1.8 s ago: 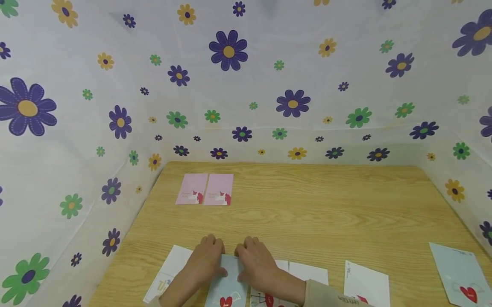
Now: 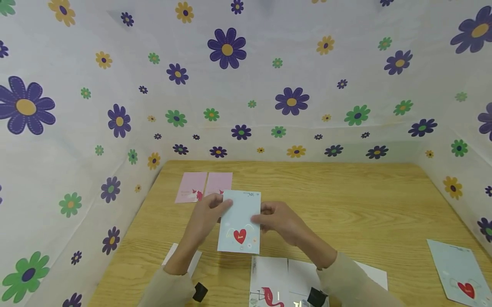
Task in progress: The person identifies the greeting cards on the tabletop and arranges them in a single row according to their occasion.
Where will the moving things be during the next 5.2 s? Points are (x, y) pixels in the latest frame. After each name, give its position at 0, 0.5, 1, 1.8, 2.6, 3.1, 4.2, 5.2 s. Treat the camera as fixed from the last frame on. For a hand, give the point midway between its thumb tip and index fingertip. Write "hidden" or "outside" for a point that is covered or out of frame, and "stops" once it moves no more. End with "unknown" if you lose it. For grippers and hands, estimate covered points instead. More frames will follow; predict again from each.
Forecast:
light blue heart card: (240, 222) (246, 205) (250, 187) (253, 176) (251, 178) (249, 181) (247, 186) (247, 187)
left hand: (233, 201) (235, 193) (236, 179) (240, 170) (239, 174) (238, 177) (237, 182) (237, 186)
right hand: (252, 214) (259, 203) (264, 185) (268, 175) (265, 177) (262, 180) (260, 185) (259, 188)

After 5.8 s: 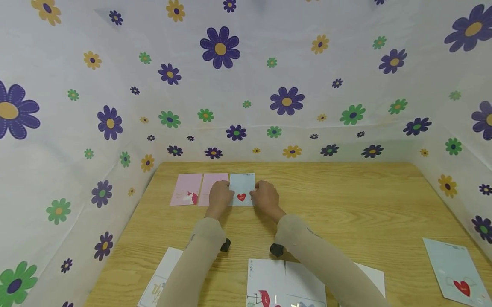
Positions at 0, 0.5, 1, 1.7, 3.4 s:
left hand: (232, 188) (233, 190) (234, 189) (238, 178) (323, 202)
right hand: (254, 188) (251, 189) (252, 189) (262, 181) (357, 203)

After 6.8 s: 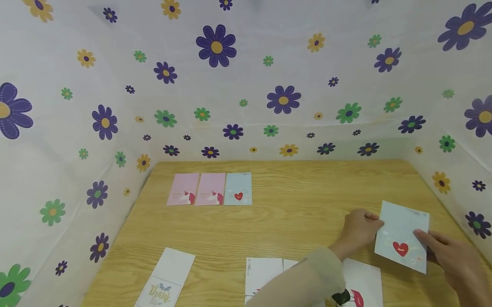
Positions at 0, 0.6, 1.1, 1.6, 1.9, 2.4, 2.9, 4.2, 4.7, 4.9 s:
light blue heart card: (402, 236) (377, 215) (357, 206) (340, 201) (332, 197) (317, 194) (302, 192) (275, 186) (269, 185) (268, 185)
left hand: (379, 221) (356, 202) (338, 194) (322, 189) (315, 187) (302, 184) (289, 183) (264, 181) (258, 180) (257, 180)
right hand: (416, 228) (392, 210) (370, 201) (353, 195) (345, 192) (330, 187) (315, 185) (287, 178) (282, 179) (280, 179)

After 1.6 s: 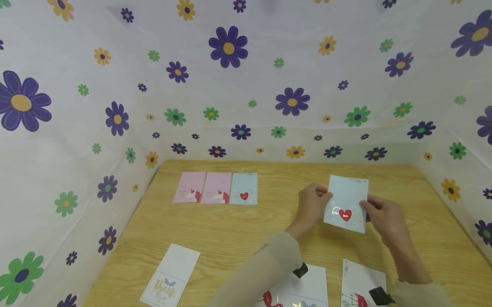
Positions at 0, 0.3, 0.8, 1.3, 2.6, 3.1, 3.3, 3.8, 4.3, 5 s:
light blue heart card: (347, 204) (339, 200) (323, 196) (309, 194) (282, 187) (276, 186) stops
left hand: (329, 192) (322, 189) (308, 186) (295, 184) (270, 181) (264, 181) (263, 181) (262, 182) stops
right hand: (360, 199) (352, 195) (337, 190) (322, 187) (293, 180) (288, 180) (286, 180) (284, 186) stops

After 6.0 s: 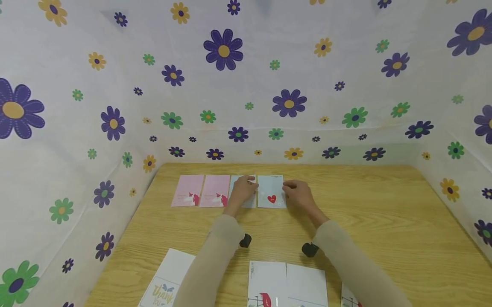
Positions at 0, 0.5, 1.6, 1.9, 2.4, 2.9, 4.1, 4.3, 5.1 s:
white flamingo card: (268, 291) (268, 291) (268, 291) (268, 291) (266, 290) (267, 290) (266, 286) (265, 276) (272, 247)
left hand: (258, 181) (262, 190) (255, 248) (256, 260) (258, 269) (259, 272) (252, 267) (251, 260) (258, 228)
right hand: (284, 185) (293, 192) (279, 252) (278, 265) (275, 275) (275, 277) (271, 265) (273, 256) (284, 237)

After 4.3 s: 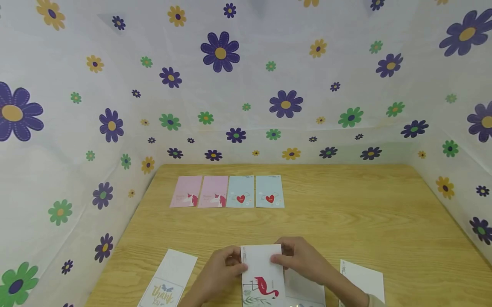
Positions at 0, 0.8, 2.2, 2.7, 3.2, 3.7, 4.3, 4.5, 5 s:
white flamingo card: (263, 275) (270, 246) (291, 211) (294, 201) (296, 194) (299, 192) stops
left hand: (249, 260) (255, 228) (274, 201) (278, 192) (281, 186) (284, 185) (286, 186) (287, 187) (285, 192)
right hand: (271, 255) (282, 236) (302, 203) (305, 194) (309, 190) (312, 186) stops

